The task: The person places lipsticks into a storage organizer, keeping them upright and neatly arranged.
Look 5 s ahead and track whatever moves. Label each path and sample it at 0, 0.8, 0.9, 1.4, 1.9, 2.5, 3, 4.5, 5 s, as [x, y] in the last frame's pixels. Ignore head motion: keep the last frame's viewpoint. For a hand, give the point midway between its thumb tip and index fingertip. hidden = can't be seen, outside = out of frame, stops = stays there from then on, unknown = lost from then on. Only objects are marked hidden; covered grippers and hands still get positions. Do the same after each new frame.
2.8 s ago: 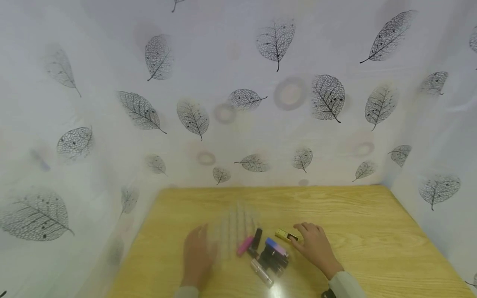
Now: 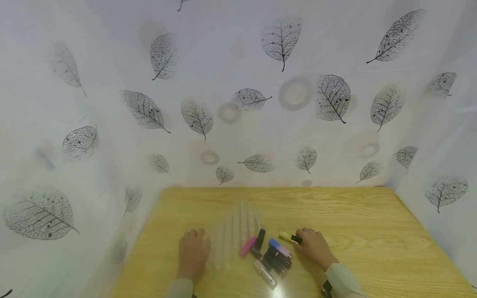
gold and black square lipstick: [290, 238] [290, 238] [290, 238] [289, 238] [287, 231] [285, 225] [287, 228] [280, 236] [282, 237]
left hand: [206, 236] [206, 236] [206, 236] [206, 237] [206, 236] [206, 237] [206, 237] [282, 236] [282, 235]
right hand: [296, 243] [295, 243] [293, 242] [290, 242] [288, 234] [285, 229] [288, 229] [281, 242] [280, 242]

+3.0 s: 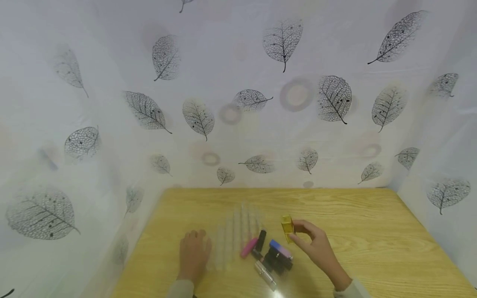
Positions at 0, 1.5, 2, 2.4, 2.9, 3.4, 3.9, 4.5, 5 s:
gold and black square lipstick: [288, 228] [281, 236] [283, 238] [282, 236] [281, 239] [281, 239] [281, 232] [283, 237] [281, 238]
left hand: [206, 238] [283, 237] [283, 236] [278, 235] [276, 239] [276, 237] [276, 234] [281, 244] [277, 245]
right hand: [289, 230] [282, 243] [281, 243] [283, 242] [285, 242] [286, 237] [289, 230] [286, 231] [282, 232]

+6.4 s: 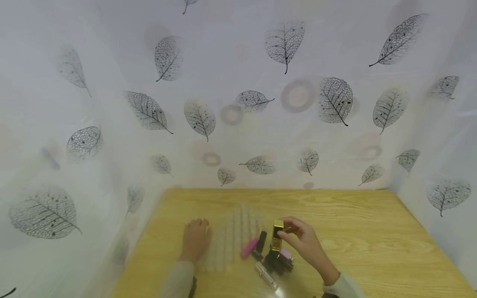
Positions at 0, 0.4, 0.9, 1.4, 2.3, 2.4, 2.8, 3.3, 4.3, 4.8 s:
gold and black square lipstick: [277, 235] [263, 227] [250, 221] [247, 223] [248, 229] [248, 229] [247, 231] stops
right hand: [279, 228] [264, 221] [249, 215] [247, 216] [247, 225] [247, 226] [247, 229] [248, 227] [274, 237] [280, 247]

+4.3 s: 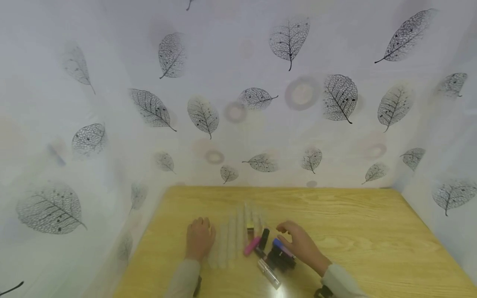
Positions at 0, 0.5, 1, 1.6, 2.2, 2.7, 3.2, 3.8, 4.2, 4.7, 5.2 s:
blue and pink gradient lipstick: [282, 248] [282, 248] [282, 248] [283, 245] [282, 245] [283, 241] [283, 229] [285, 227] [288, 230] stops
left hand: [210, 228] [209, 226] [209, 226] [210, 226] [210, 227] [210, 227] [210, 227] [209, 227] [208, 226] [230, 215] [275, 232]
right hand: [277, 235] [282, 244] [283, 248] [282, 247] [281, 247] [282, 244] [281, 231] [283, 226] [287, 229] [288, 231] [284, 233]

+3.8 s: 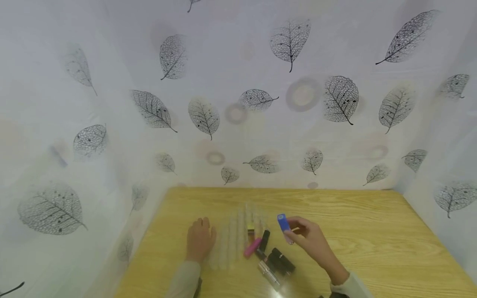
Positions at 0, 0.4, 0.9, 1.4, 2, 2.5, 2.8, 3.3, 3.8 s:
blue and pink gradient lipstick: [285, 228] [288, 231] [288, 232] [286, 234] [284, 236] [284, 237] [283, 238] [282, 240] [279, 242]
left hand: [210, 228] [209, 227] [231, 216] [276, 234] [286, 239] [283, 238] [280, 240] [277, 234] [280, 234]
right hand: [284, 228] [288, 231] [288, 232] [285, 234] [283, 235] [284, 234] [285, 236] [286, 241] [280, 245]

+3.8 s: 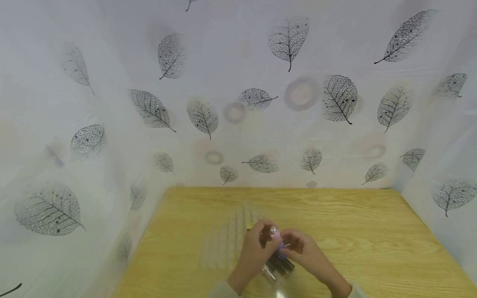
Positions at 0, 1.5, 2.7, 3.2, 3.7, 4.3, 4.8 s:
blue and pink gradient lipstick: [278, 242] [280, 239] [242, 228] [239, 232] [239, 234] [241, 237] [241, 238]
left hand: [279, 234] [207, 227] [205, 230] stops
right hand: [279, 245] [279, 239] [239, 227] [236, 230] [236, 233] [238, 234] [240, 232]

